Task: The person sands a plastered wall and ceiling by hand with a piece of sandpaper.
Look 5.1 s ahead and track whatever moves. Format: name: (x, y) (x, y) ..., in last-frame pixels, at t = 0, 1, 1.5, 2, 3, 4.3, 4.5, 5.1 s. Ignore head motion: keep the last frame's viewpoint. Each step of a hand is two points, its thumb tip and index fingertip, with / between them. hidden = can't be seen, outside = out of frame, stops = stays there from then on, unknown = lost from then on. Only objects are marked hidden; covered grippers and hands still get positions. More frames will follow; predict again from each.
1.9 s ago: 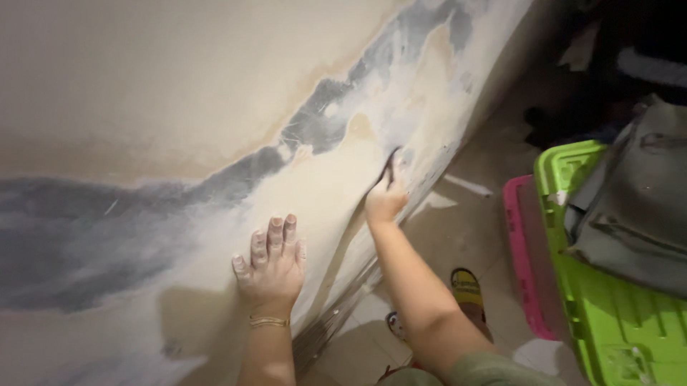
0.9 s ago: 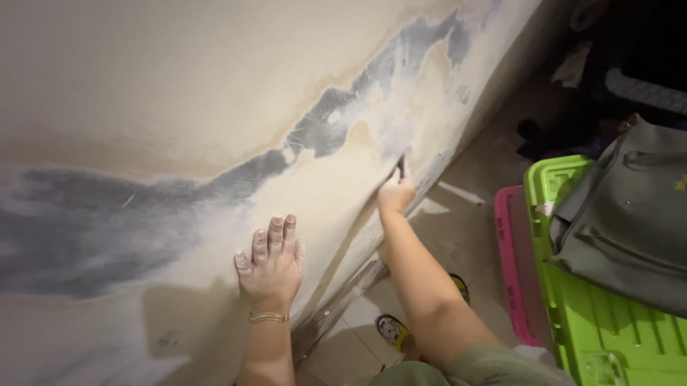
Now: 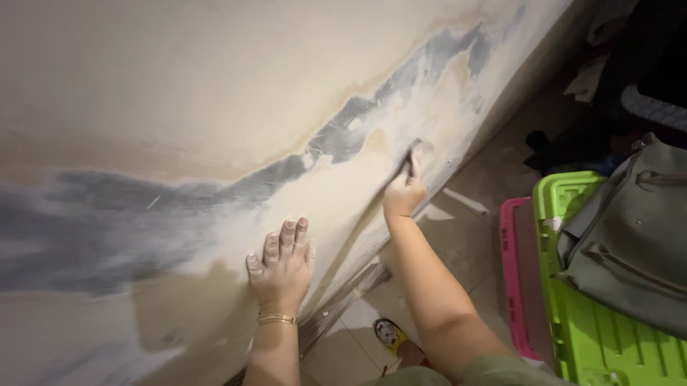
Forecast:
folded piece of sandpaper: (418, 153) (413, 171) (411, 178) (407, 167) (415, 173) (394, 167) (375, 133) (289, 148)
left hand: (309, 240)/(301, 216) (308, 240)/(299, 216) (309, 241)/(300, 216) (309, 242)/(299, 215) (309, 242)/(299, 216) (296, 256)/(262, 241) (262, 268)/(214, 266) (251, 266)/(219, 252)
right hand: (408, 165)/(414, 152) (405, 174)/(405, 168) (404, 182)/(405, 173) (396, 176)/(399, 165) (409, 170)/(416, 159) (385, 170)/(384, 160) (365, 159)/(365, 141) (306, 175)/(288, 159)

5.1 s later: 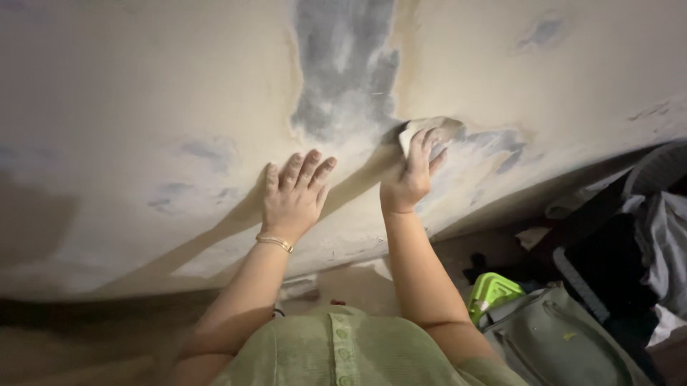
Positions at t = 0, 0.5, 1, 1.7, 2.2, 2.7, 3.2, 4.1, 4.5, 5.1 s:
folded piece of sandpaper: (429, 133) (425, 143) (369, 175) (271, 179) (263, 106) (248, 104) (248, 119) (244, 124) (231, 109) (200, 112)
left hand: (326, 183)/(331, 155) (322, 174)/(324, 154) (325, 181)/(329, 156) (280, 183)/(281, 164) (259, 138)/(262, 102) (266, 133)/(254, 101) (260, 146)/(257, 116) (263, 152)/(255, 123) (253, 139)/(243, 109) (240, 137)/(217, 112)
right hand: (419, 156)/(425, 138) (423, 155)/(431, 143) (370, 194)/(370, 184) (350, 171)/(342, 164) (394, 48)/outside (386, 53)/outside (389, 47)/outside (393, 52)/outside (398, 53)/outside (390, 49)/outside

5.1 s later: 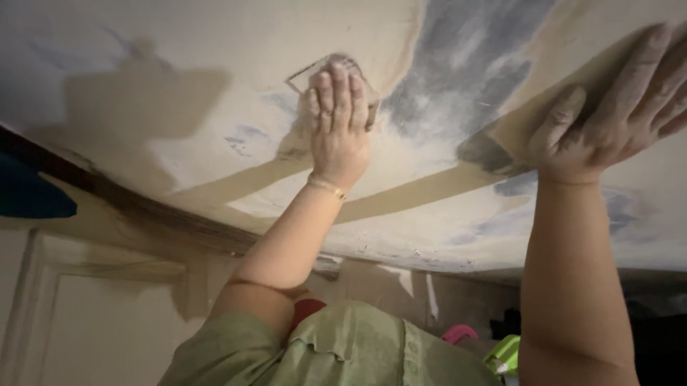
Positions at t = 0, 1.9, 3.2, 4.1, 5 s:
folded piece of sandpaper: (335, 86) (268, 85) (349, 104) (366, 107) (379, 118)
left hand: (357, 122)/(353, 92) (313, 112)/(284, 83) (368, 129)/(359, 97) (376, 128)/(371, 98) (387, 137)/(379, 102)
right hand: (578, 95)/(657, 40) (594, 85)/(680, 28) (608, 81)/outside (605, 90)/(681, 33) (582, 106)/(655, 47)

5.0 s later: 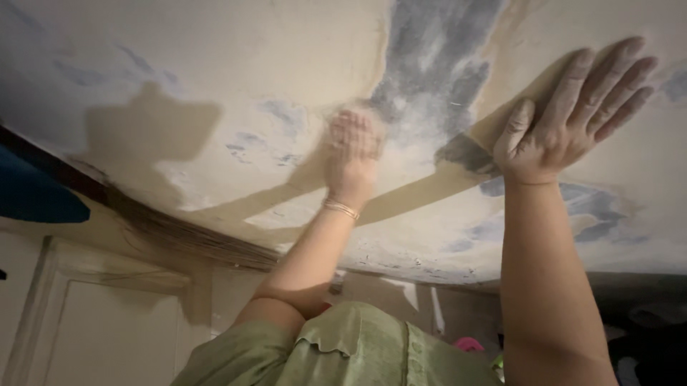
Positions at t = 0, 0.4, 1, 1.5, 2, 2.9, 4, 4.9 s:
folded piece of sandpaper: (356, 124) (415, 151) (358, 129) (352, 110) (305, 98) (357, 120) (304, 107) (331, 94)
left hand: (365, 143)/(355, 109) (412, 165)/(417, 138) (364, 144)/(364, 114) (361, 138)/(365, 104) (332, 131)/(321, 95) (370, 139)/(367, 110) (337, 140)/(322, 108) (362, 122)/(349, 91)
right hand: (531, 107)/(586, 53) (531, 103)/(589, 48) (534, 118)/(565, 59) (524, 115)/(517, 82) (521, 114)/(539, 76) (516, 121)/(546, 72) (524, 123)/(555, 73) (522, 126)/(548, 77)

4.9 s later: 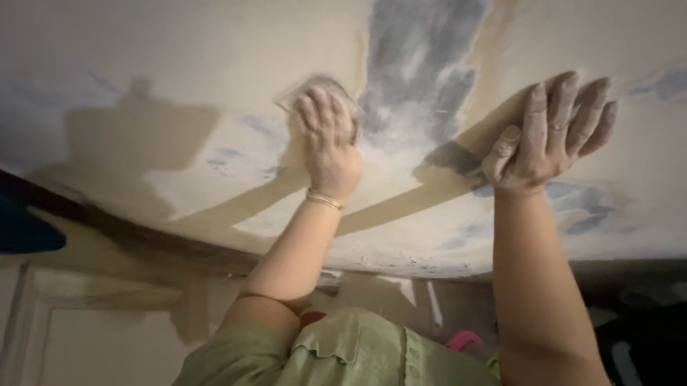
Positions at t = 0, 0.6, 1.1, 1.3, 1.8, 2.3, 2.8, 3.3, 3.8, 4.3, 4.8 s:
folded piece of sandpaper: (320, 102) (309, 123) (324, 86) (365, 163) (357, 159) (353, 157) (343, 158) (338, 156) (341, 154) (323, 139) (312, 117)
left hand: (353, 129)/(338, 99) (347, 150)/(336, 125) (354, 125)/(349, 98) (372, 175)/(382, 150) (373, 174)/(375, 148) (377, 168)/(372, 141) (365, 173)/(360, 149) (362, 163)/(351, 142) (354, 170)/(350, 143) (351, 152)/(337, 126) (352, 140)/(336, 115)
right hand: (514, 131)/(539, 80) (516, 127)/(541, 77) (517, 127)/(539, 79) (515, 128)/(536, 78) (518, 126)/(536, 77) (516, 129)/(532, 79) (519, 128)/(537, 80) (521, 130)/(539, 80) (524, 128)/(542, 78) (525, 131)/(547, 84) (531, 122)/(552, 74)

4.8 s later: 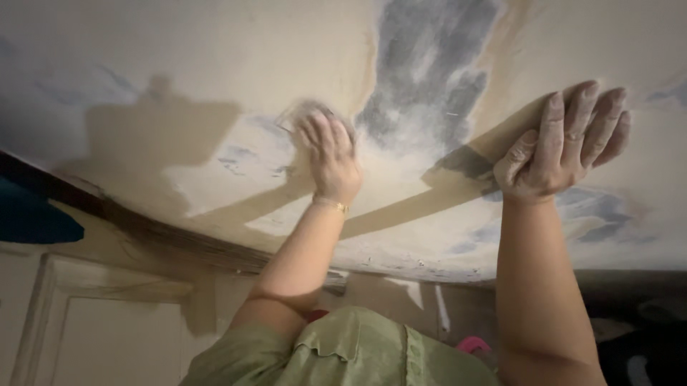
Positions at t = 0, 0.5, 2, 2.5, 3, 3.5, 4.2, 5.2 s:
folded piece of sandpaper: (316, 124) (321, 102) (334, 114) (326, 88) (338, 119) (332, 99) (342, 149) (340, 133)
left hand: (355, 147)/(340, 123) (368, 135)/(348, 107) (371, 146)/(360, 122) (367, 127)/(351, 95) (372, 145)/(358, 123) (373, 131)/(355, 103) (372, 160)/(363, 134) (373, 145)/(361, 118)

